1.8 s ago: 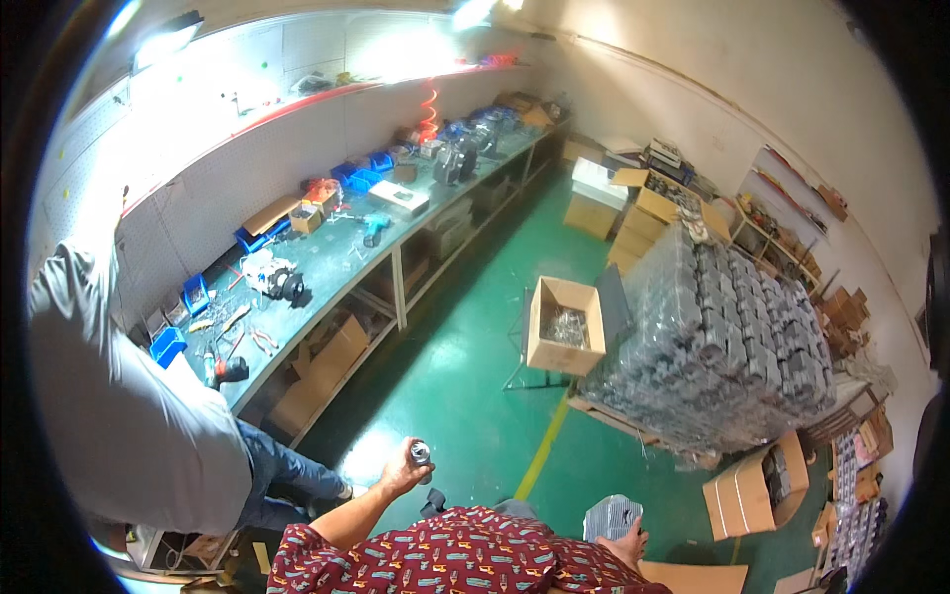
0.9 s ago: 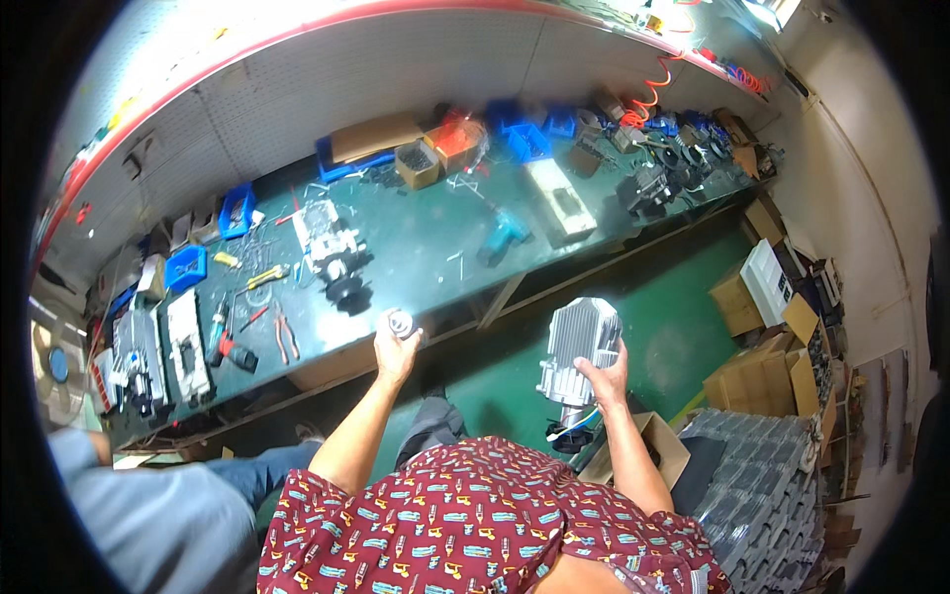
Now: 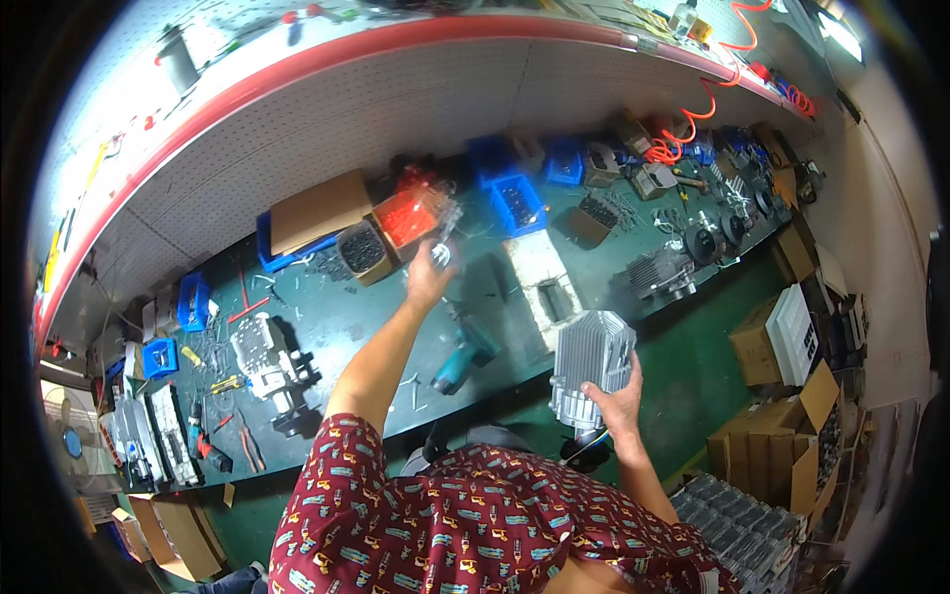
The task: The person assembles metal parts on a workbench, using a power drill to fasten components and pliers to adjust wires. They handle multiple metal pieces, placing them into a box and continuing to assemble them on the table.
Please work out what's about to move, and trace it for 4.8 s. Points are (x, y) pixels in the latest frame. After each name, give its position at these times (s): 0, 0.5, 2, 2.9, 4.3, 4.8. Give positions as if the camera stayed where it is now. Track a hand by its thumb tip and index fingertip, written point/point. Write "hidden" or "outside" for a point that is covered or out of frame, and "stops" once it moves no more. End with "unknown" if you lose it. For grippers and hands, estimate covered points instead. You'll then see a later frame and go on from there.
white spray can: (441, 254) (489, 218) (476, 210) stops
finned metal motor assembly: (591, 379) (552, 331) (338, 337) (322, 311) stops
finned metal motor assembly: (661, 275) (661, 275) (661, 275) (661, 264) (596, 283) (440, 309)
left hand: (451, 268)/(434, 243) (493, 283)/(470, 249) (334, 293)/(297, 275) (688, 236)/(671, 213) (533, 346)/(542, 303) (463, 342)/(391, 303)
right hand: (585, 386)/(629, 351) (558, 332)/(582, 305) (597, 395)/(592, 396) (672, 277)/(652, 279) (614, 289)/(614, 269) (461, 325)/(465, 276)

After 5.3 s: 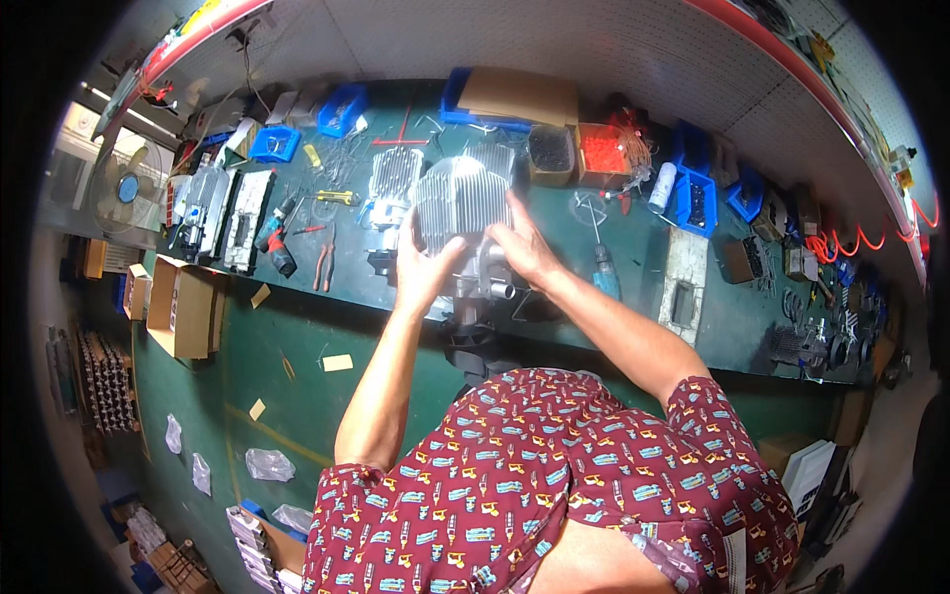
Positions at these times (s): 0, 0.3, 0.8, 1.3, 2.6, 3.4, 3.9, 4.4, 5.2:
finned metal motor assembly: (466, 235) (454, 236) (446, 237) (418, 233) (367, 190) (386, 176) stops
finned metal motor assembly: (805, 349) (805, 349) (805, 349) (805, 349) (805, 349) (796, 360) (810, 350) (792, 370) (674, 285)
teal cordless drill: (606, 275) (606, 275) (606, 275) (606, 275) (606, 275) (606, 275) (606, 275) (606, 275) (589, 298)
left hand: (461, 245)/(414, 208) (439, 240)/(403, 208) (419, 231)/(411, 215) (392, 224)/(411, 216) (371, 166)/(331, 141) (588, 164)/(576, 136) (825, 343)/(818, 325) (752, 380)/(767, 358) (562, 340)/(563, 319)
right hand: (490, 226)/(511, 192) (485, 222)/(493, 187) (484, 211)/(487, 183) (466, 218)/(469, 178) (627, 337)/(625, 330) (778, 376)/(760, 373) (793, 365)/(775, 346) (771, 374)/(758, 355) (694, 291)/(667, 281)

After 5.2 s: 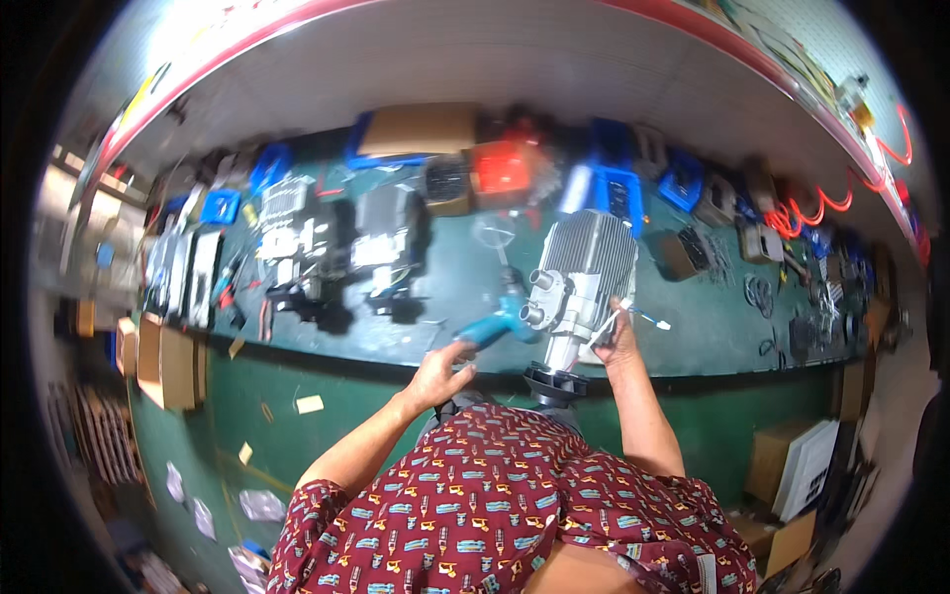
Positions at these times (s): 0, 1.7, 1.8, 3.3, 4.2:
finned metal motor assembly: (576, 297) (366, 221) (356, 229) hidden (376, 234)
left hand: (469, 369)/(470, 348) (390, 387)/(389, 376) (392, 387)/(391, 376) (819, 321)/(807, 307) (787, 360)/(787, 342)
right hand: (610, 297)/(583, 291) (385, 228)/(403, 204) (389, 234)/(404, 205) (729, 460)/(724, 458) (796, 339)/(783, 329)

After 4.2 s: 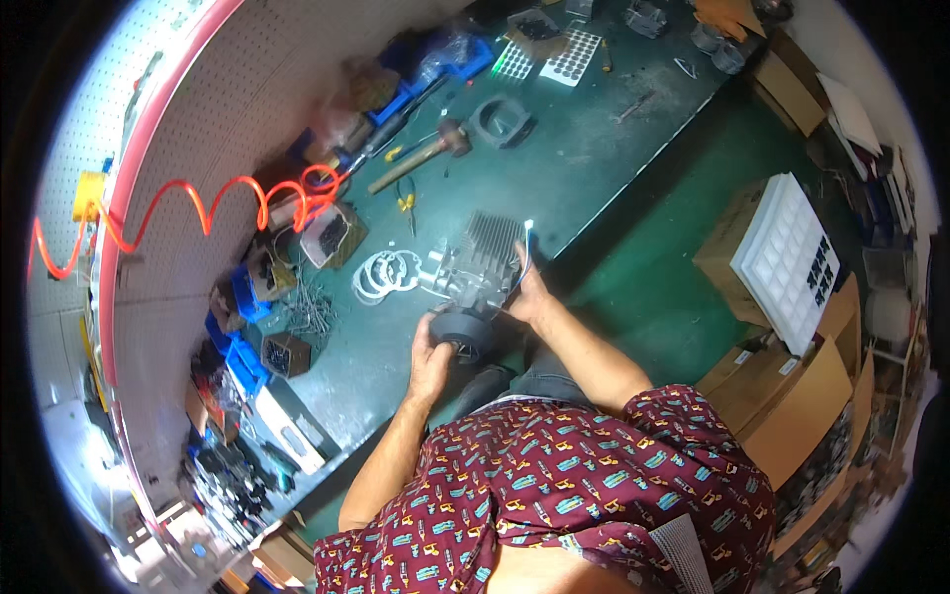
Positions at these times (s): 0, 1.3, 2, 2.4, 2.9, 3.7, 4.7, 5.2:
finned metal motor assembly: (478, 282) (317, 547) (271, 560) (250, 539) (240, 505) hidden hidden hidden
left hand: (451, 347)/(447, 310) (337, 534)/(324, 556) (275, 547)/(275, 563) (255, 531)/(246, 539) (251, 498)/(232, 499) (299, 484)/(293, 473) (499, 480)/(509, 475) (444, 529)/(448, 527)
right hand: (519, 238)/(479, 254) (325, 543)/(299, 510) (275, 557)/(255, 536) (246, 532)/(242, 522) (349, 514)/(353, 508) (420, 528)/(429, 524) (360, 549)/(360, 547) (361, 557)/(361, 553)

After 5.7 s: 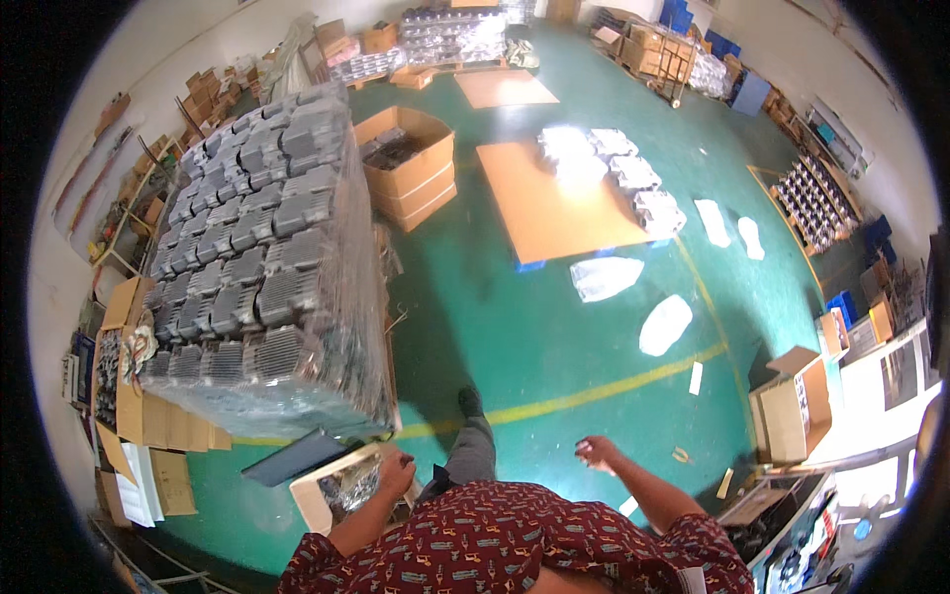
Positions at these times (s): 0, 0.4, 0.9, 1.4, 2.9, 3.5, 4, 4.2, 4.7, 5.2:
clear plastic bag: hidden hidden hidden (408, 174) (441, 109) hidden hidden hidden hidden hidden
bare finned metal housing: hidden hidden hidden hidden (403, 191) (403, 179) (404, 113) (400, 99) (403, 132) (408, 195)
left hand: (412, 462)/(410, 457) (415, 351)/(413, 350) (401, 276)/(399, 278) (412, 223)/(411, 228) (399, 193)/(390, 200) (405, 180)/(398, 183) (395, 107)/(385, 105) (398, 93)/(386, 89) (414, 131)/(403, 139) (435, 196)/(430, 210)
right hand: (575, 452)/(575, 446) (603, 440)/(605, 442) (566, 298)/(567, 302) (544, 189)/(547, 192) (467, 104)/(468, 111) (464, 133)/(466, 141) (408, 110)/(408, 128) (409, 95)/(404, 110) (395, 124)/(398, 139) (378, 190)/(401, 216)

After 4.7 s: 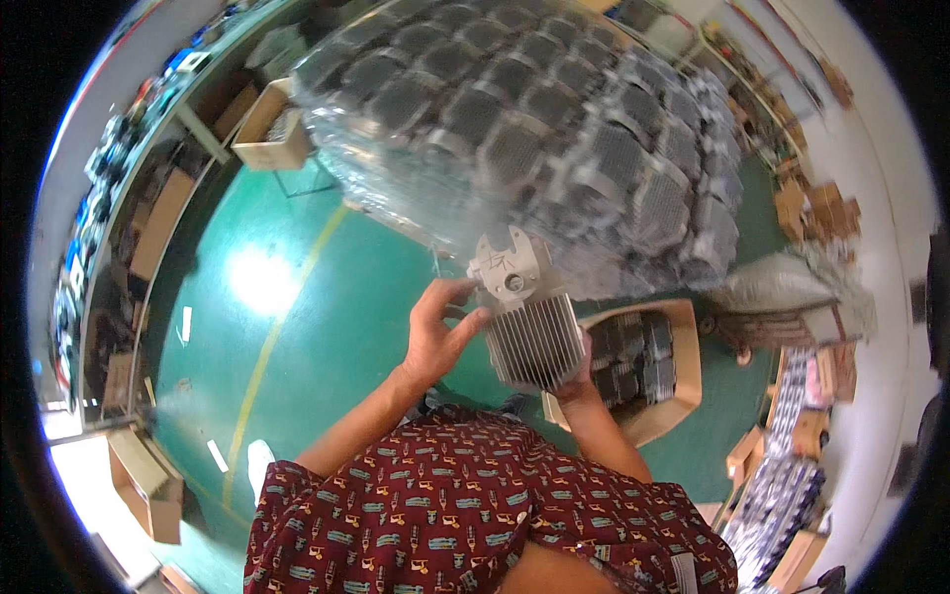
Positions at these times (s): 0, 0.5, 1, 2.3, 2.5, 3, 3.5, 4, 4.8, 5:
teal cordless drill: hidden hidden (167, 98) (167, 98) (167, 98) (172, 100) (168, 94) (169, 82) stops
bare finned metal housing: (525, 315) (348, 228) (235, 171) (179, 91) (197, 64) (228, 40) (226, 44) (220, 40) (222, 31) (228, 29)
left hand: (484, 314)/(474, 285) (302, 245)/(289, 227) (206, 187)/(197, 184) (165, 99)/(170, 108) (173, 109)/(165, 112) (176, 120)/(167, 118) (172, 113)/(162, 116) (178, 99)/(167, 104) (177, 96)/(173, 99) (175, 93)/(173, 95)
right hand: (578, 327)/(544, 315) (397, 204)/(356, 223) (268, 146)/(244, 174) (179, 83)/(186, 85) (199, 60)/(207, 59) (228, 34)/(238, 33) (230, 36)/(234, 40) (220, 46)/(228, 29) (228, 29)/(232, 19) (231, 31)/(238, 22)

